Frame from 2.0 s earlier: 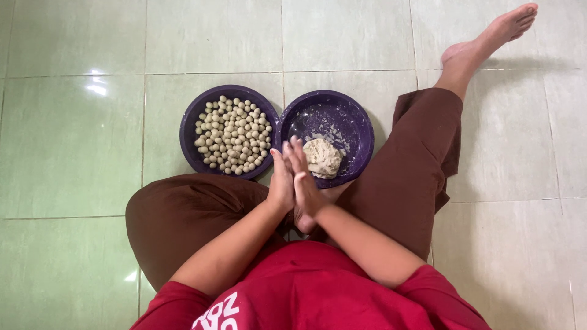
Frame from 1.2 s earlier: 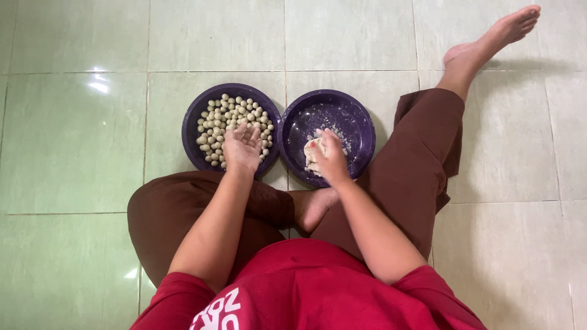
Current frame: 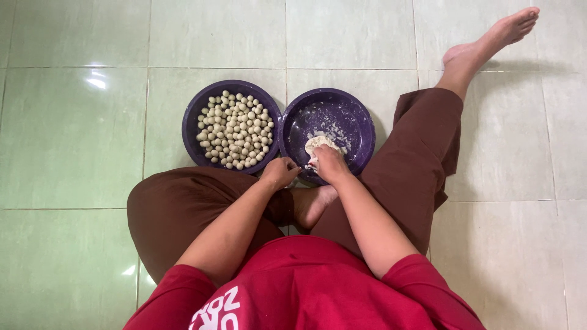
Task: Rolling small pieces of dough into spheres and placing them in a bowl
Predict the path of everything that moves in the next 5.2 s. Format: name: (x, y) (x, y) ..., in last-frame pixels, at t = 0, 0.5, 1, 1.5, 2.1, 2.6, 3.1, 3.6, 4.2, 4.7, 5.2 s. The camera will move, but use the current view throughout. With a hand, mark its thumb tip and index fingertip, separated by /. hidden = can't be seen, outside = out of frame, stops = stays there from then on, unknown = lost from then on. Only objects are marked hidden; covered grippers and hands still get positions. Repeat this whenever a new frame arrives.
small dough ball: hidden hidden hidden (310, 162) (288, 171) hidden hidden hidden hidden hidden hidden
left hand: (299, 167)/(295, 171) (298, 168)/(295, 172) (299, 166)/(295, 170) (294, 147)/(296, 155) (268, 137)/(299, 139) (279, 139)/(302, 132) (282, 138)/(296, 131) (287, 148)/(295, 136) (278, 145)/(288, 130) (283, 148)/(292, 133) (287, 143)/(296, 131)
right hand: (313, 163)/(314, 156) (310, 163)/(310, 161) (320, 161)/(317, 160) (312, 163)/(309, 158) (288, 170)/(286, 165) (307, 155)/(293, 137) (312, 180)/(290, 136) (313, 178)/(294, 136) (317, 167)/(300, 131) (321, 167)/(300, 132) (322, 165)/(302, 131)

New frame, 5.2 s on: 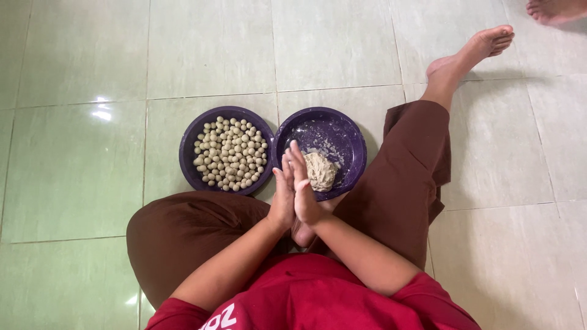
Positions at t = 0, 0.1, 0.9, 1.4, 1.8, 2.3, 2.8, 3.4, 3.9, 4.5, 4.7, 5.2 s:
left hand: (277, 162)/(287, 149) (271, 163)/(280, 148) (276, 165)/(288, 153) (277, 160)/(288, 152) (267, 155)/(279, 145) (271, 162)/(280, 150) (274, 165)/(281, 153) (265, 159)/(274, 146) (267, 161)/(276, 151) (280, 163)/(305, 162) (299, 173)/(310, 171) (295, 170)/(293, 162)
right hand: (313, 180)/(292, 149) (310, 184)/(290, 153) (310, 179)/(291, 149) (307, 185)/(287, 153) (314, 179)/(288, 148) (302, 189)/(281, 160) (301, 183)/(285, 155) (307, 183)/(284, 150) (305, 181)/(291, 152) (303, 162)/(302, 139) (304, 155)/(311, 138) (292, 183)/(291, 166)

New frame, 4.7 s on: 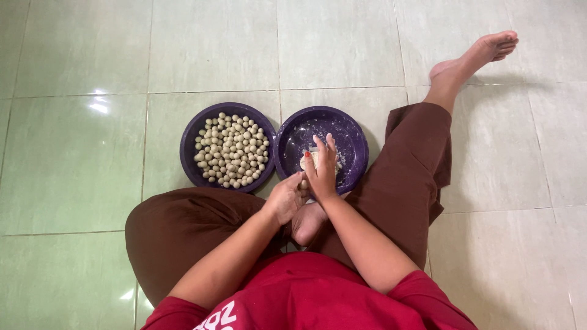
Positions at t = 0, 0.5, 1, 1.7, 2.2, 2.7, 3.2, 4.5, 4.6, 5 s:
small dough ball: (304, 184) (300, 174) (299, 174) hidden hidden hidden hidden hidden (276, 169) hidden
left hand: (300, 172)/(312, 170) (296, 168)/(295, 161) (298, 169)/(297, 159) (268, 152)/(292, 148) (279, 149)/(304, 154) (283, 161)/(294, 151) (267, 156)/(282, 144) (276, 160)/(293, 162) (263, 154)/(279, 157) (224, 151)/(222, 147)
right hand: (306, 154)/(313, 137) (293, 181)/(293, 164) (289, 180)/(294, 167) (287, 177)/(283, 155) (299, 190)/(284, 150) (289, 206)/(275, 163) (299, 194)/(284, 157) (292, 164)/(296, 143) (300, 158)/(304, 141) (314, 180)/(323, 155)

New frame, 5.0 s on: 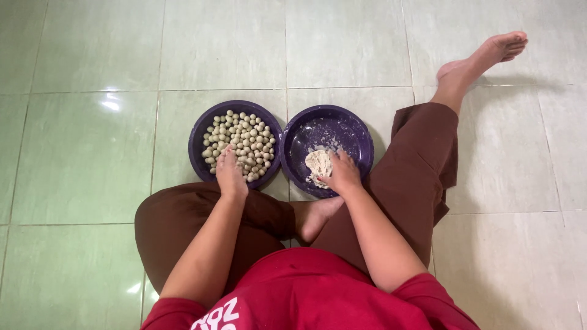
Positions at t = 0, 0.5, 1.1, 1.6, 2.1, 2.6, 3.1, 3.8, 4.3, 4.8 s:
left hand: (231, 150)/(229, 146) (244, 150)/(248, 148) (259, 154)/(263, 153) (268, 159)/(274, 158) (292, 171)/(295, 170) (291, 170)/(294, 169) (292, 174)/(294, 173) (280, 159)/(295, 160) (264, 157)/(283, 151) (276, 170)/(294, 156)
right hand: (319, 179)/(329, 155) (326, 176)/(329, 168) (333, 177)/(331, 167) (333, 173)/(330, 169) (333, 171)/(328, 168) (320, 171)/(323, 162) (327, 173)/(329, 171) (299, 175)/(301, 172) (284, 188)/(278, 183) (306, 200)/(286, 163)

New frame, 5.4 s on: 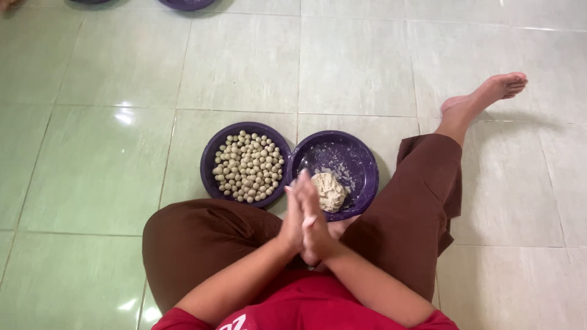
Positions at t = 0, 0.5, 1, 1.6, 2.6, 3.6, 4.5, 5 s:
left hand: (295, 186)/(316, 177) (288, 191)/(284, 171) (293, 186)/(302, 169) (297, 180)/(308, 166) (282, 173)/(301, 155) (285, 167)/(305, 167) (298, 177)/(312, 167) (300, 178)/(310, 165)
right hand: (314, 220)/(298, 180) (312, 218)/(300, 182) (328, 204)/(313, 172) (321, 213)/(302, 177) (342, 190)/(316, 154) (319, 209)/(297, 177) (325, 201)/(304, 168) (325, 209)/(303, 176)

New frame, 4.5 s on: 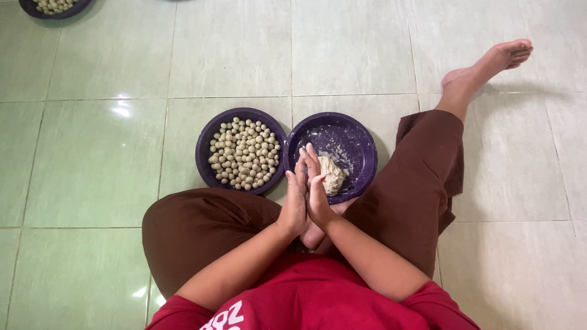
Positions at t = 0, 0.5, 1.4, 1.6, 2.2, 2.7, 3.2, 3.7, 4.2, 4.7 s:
left hand: (287, 162)/(303, 151) (290, 163)/(301, 149) (290, 161)/(301, 152) (290, 162)/(303, 152) (287, 166)/(309, 168) (236, 152)/(238, 151) (250, 155)/(249, 153) (258, 158)/(259, 156) (275, 161)/(278, 161) (304, 178)/(305, 177)
right hand: (317, 185)/(296, 152) (317, 193)/(294, 161) (318, 191)/(296, 159) (315, 192)/(294, 161) (295, 181)/(294, 153) (320, 184)/(328, 164) (322, 185)/(334, 166) (330, 181)/(334, 174) (337, 178)/(333, 174) (332, 180)/(339, 180)

